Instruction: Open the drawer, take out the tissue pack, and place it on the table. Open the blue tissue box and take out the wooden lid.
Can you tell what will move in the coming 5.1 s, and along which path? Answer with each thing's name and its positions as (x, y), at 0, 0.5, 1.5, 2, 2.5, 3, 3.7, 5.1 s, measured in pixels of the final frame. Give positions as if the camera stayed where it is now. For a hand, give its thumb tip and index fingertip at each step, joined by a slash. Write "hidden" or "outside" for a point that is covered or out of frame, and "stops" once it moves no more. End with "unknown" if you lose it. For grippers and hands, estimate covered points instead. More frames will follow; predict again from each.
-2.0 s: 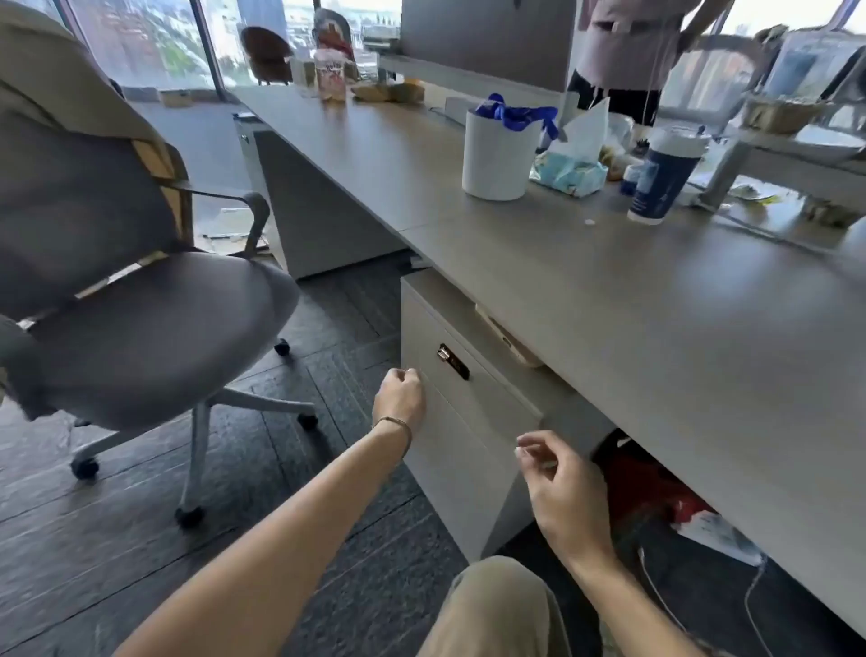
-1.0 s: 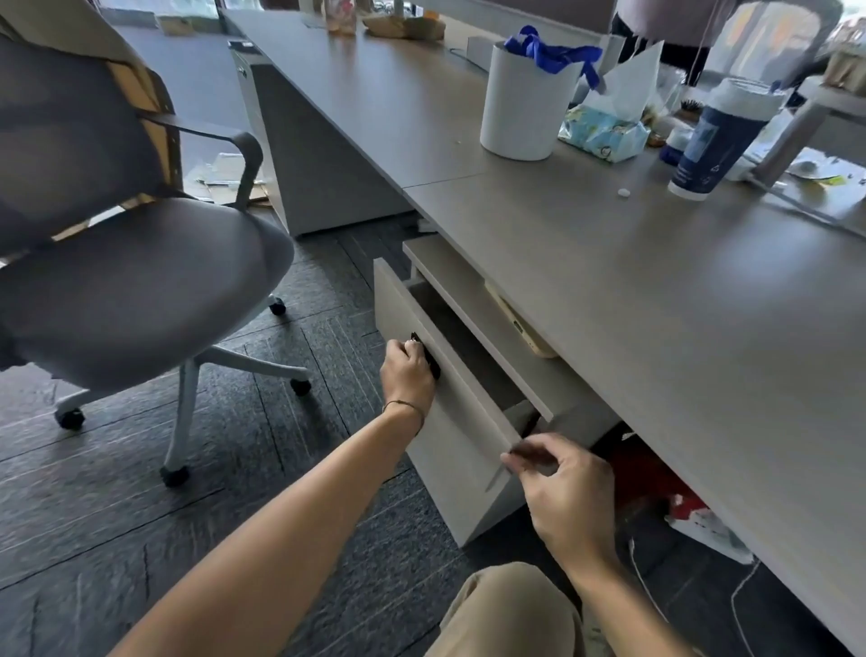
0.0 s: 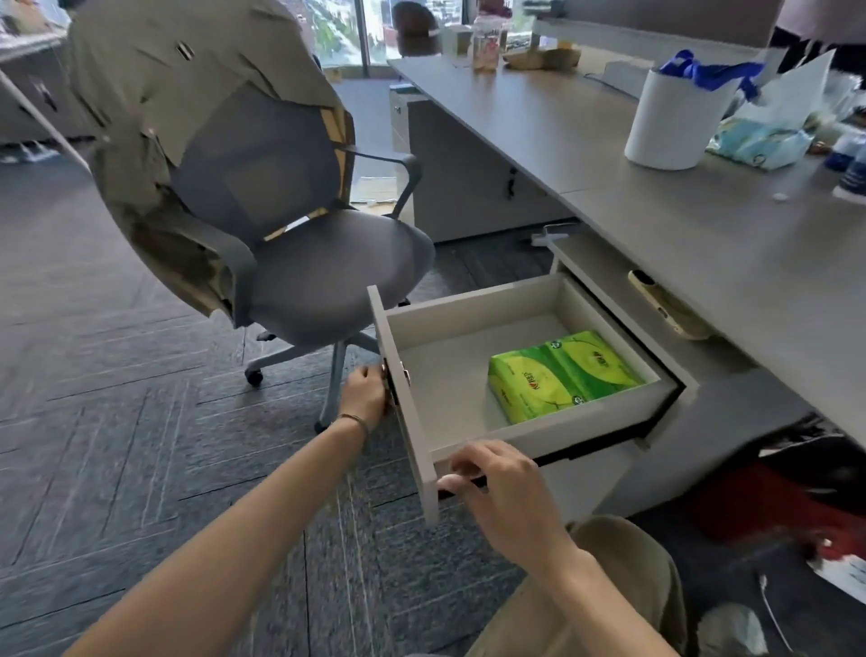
longer green tissue pack: (533, 386) (558, 384) (480, 373) (485, 376) (516, 318) (777, 240) outside outside
green tissue pack: (595, 366) (595, 366) (571, 352) (582, 319) (615, 304) outside outside outside
left hand: (372, 366)/(383, 382) (535, 379)/(567, 383) (480, 411)/(496, 351) (489, 418)/(497, 346) (535, 348)/(502, 277) (775, 277)/(711, 184) outside unknown
right hand: (440, 474)/(453, 476) (602, 386)/(589, 371) (546, 375)/(565, 319) (551, 348)/(590, 279) (579, 333)/(635, 247) outside outside unknown

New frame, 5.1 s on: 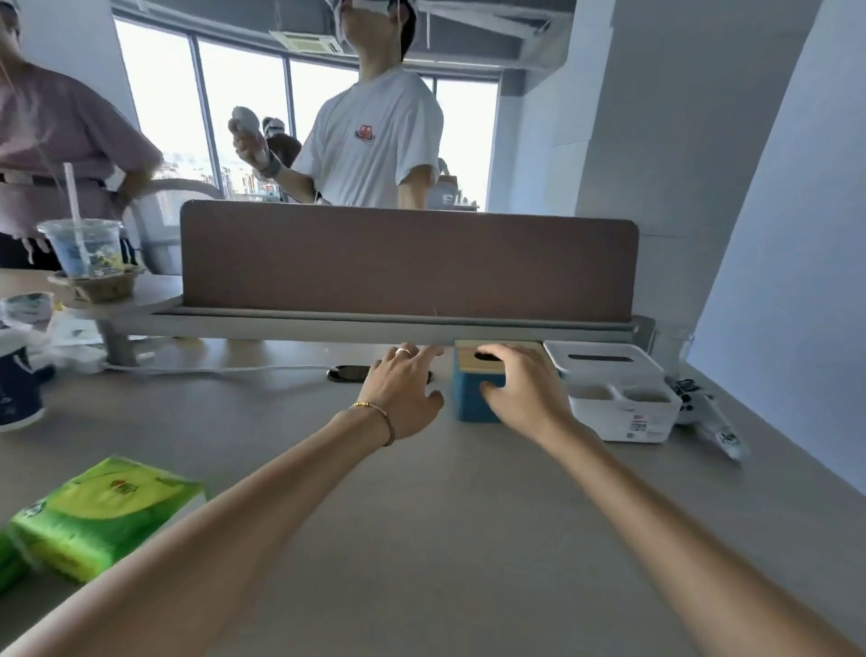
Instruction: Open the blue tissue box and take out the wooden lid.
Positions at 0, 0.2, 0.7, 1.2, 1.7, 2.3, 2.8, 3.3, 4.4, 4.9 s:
blue tissue box: (484, 393) (491, 396) (493, 405) (443, 458) (421, 529) (422, 539) (420, 518) stops
slotted wooden lid: (495, 356) (497, 354) (503, 354) (453, 400) (417, 474) (411, 473) (390, 484) (396, 485) (627, 504) (663, 565)
left hand: (439, 390)/(438, 346) (477, 397)/(474, 350) (494, 391)/(484, 365) (444, 459)/(433, 417) (407, 550)/(389, 490) (402, 547)/(397, 479) (399, 537)/(385, 484) (389, 488)/(379, 481) (637, 555)/(588, 496) (671, 618)/(623, 565)
right hand: (490, 386)/(483, 348) (517, 393)/(507, 353) (509, 392)/(504, 359) (462, 453)/(453, 402) (425, 550)/(420, 477) (419, 548)/(423, 494) (410, 539)/(421, 503) (400, 525)/(427, 502) (627, 550)/(613, 508) (680, 616)/(658, 573)

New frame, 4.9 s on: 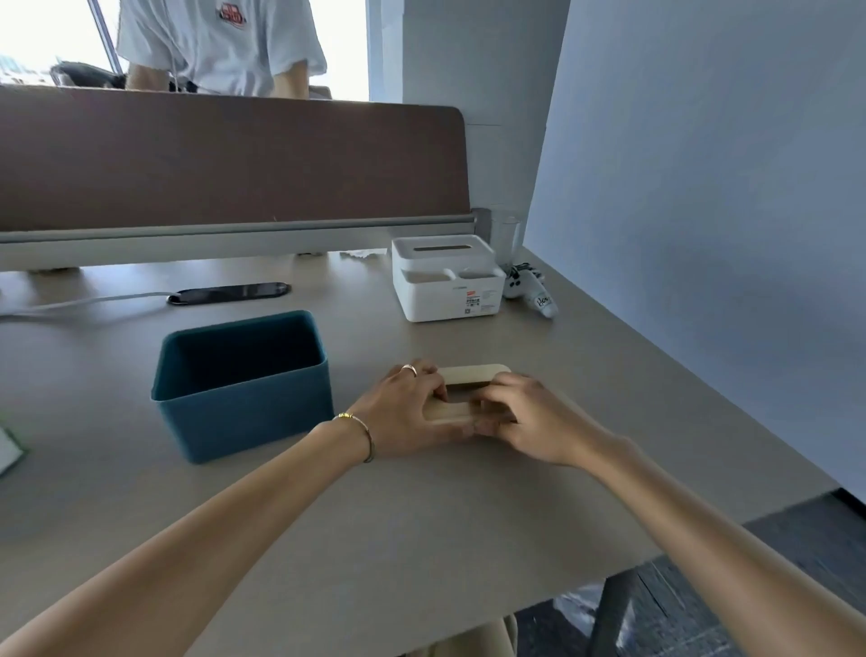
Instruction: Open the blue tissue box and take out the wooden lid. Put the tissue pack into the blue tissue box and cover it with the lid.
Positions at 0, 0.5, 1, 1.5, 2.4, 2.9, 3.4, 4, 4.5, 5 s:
green tissue pack: (8, 450) (8, 450) (8, 450) (8, 450) outside (124, 321) (251, 321) (248, 358) (237, 375) (218, 358)
slotted wooden lid: (463, 392) (468, 405) (431, 408) (431, 408) (431, 408) (431, 408) (431, 408) (431, 408) (431, 408) (455, 403)
left hand: (469, 428)/(442, 404) (462, 415)/(450, 371) (285, 346)/(277, 298) outside outside (94, 380)/(65, 271) (236, 368)/(222, 271) (242, 409)/(244, 326) (270, 386)/(255, 364) (436, 413)/(429, 363)
right hand: (473, 424)/(468, 403) (467, 417)/(471, 380) (318, 355)/(317, 302) (13, 390)/(4, 331) outside (100, 362)/(74, 257) (249, 352)/(238, 272) (256, 377)/(248, 332) (269, 347)/(271, 352) (464, 390)/(448, 374)

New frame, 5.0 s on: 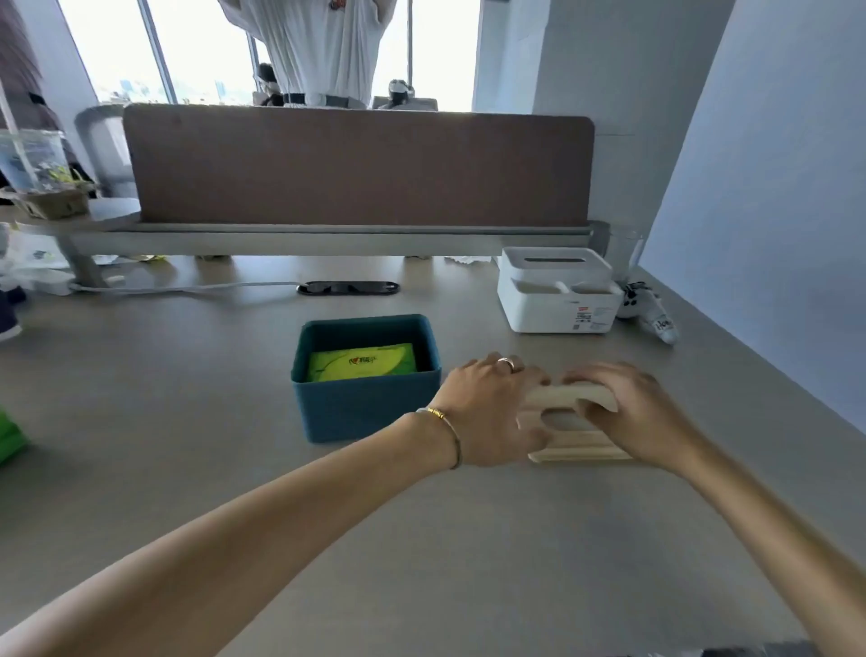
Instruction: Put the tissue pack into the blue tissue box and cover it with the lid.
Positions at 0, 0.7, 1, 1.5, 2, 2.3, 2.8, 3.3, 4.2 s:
slotted wooden lid: (575, 421) (578, 414) (542, 382) (411, 351) (378, 351) (377, 352) (378, 351) (378, 349) (366, 347)
left hand: (553, 428)/(546, 376) (574, 456)/(567, 376) (523, 421)/(530, 336) (379, 394)/(379, 308) (338, 389)/(352, 298) (333, 386)/(346, 287) (332, 384)/(346, 302) (331, 367)/(329, 314) (301, 350)/(283, 310)
right hand: (579, 409)/(562, 390) (596, 427)/(587, 394) (562, 426)/(562, 352) (462, 409)/(444, 300) (423, 390)/(401, 294) (418, 386)/(397, 296) (415, 381)/(395, 300) (409, 359)/(403, 314) (374, 351)/(375, 302)

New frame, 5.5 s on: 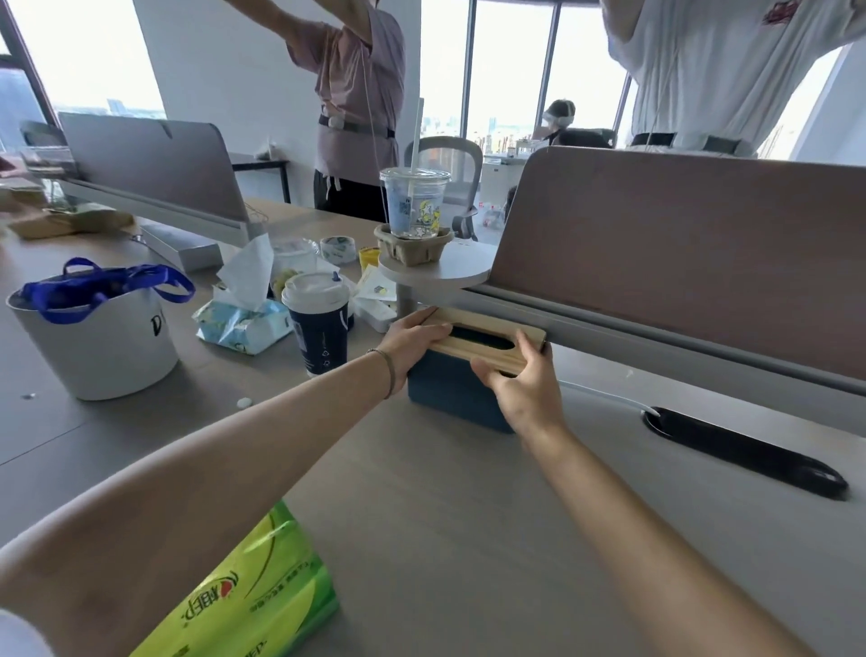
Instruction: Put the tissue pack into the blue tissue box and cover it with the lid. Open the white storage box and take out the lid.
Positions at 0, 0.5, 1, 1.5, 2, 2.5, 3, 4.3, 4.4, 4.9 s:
blue tissue box: (467, 386) (468, 380) (465, 356) stops
slotted wooden lid: (480, 339) (480, 334) (472, 316) stops
left hand: (453, 330)/(442, 311) (443, 317)/(440, 298) (775, 477)/(807, 424) outside outside outside outside outside outside outside
right hand: (471, 358)/(519, 329) (472, 355)/(525, 327) (805, 490)/(802, 432) outside outside outside outside outside outside outside

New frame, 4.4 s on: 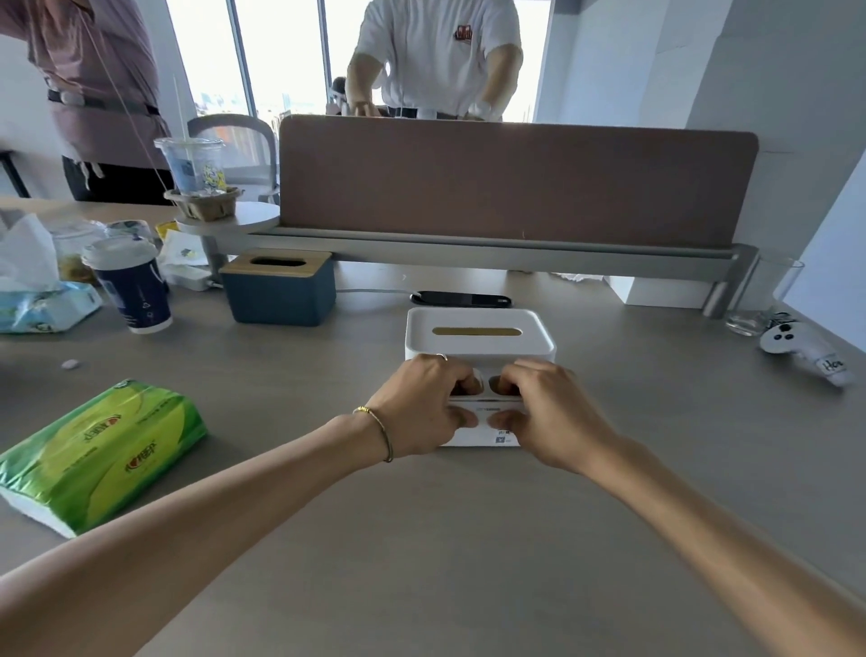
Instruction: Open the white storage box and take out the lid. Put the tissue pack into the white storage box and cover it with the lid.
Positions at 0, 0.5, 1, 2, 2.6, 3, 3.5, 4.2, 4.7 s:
longer green tissue pack: (101, 455) (101, 455) (101, 455) (101, 455) (101, 455) (101, 455) (101, 455) (101, 455) (122, 450)
slotted white lid: (479, 337) (480, 339) (483, 337) (736, 385) (701, 395) (705, 399) (753, 429) hidden hidden
left hand: (476, 415)/(474, 390) (483, 404)/(469, 397) (474, 391)/(467, 384) (721, 423)/(720, 414) (697, 447)/(690, 439) (705, 440)/(694, 433) (550, 367)/(537, 330) (156, 420)/(126, 380) (132, 478)/(77, 400)
right hand: (492, 417)/(501, 396) (491, 415)/(504, 395) (499, 386)/(501, 392) (748, 431)/(749, 430) (724, 454)/(712, 440) (729, 443)/(727, 447) (577, 379)/(571, 344) (228, 390)/(214, 355) (179, 411)/(165, 382)

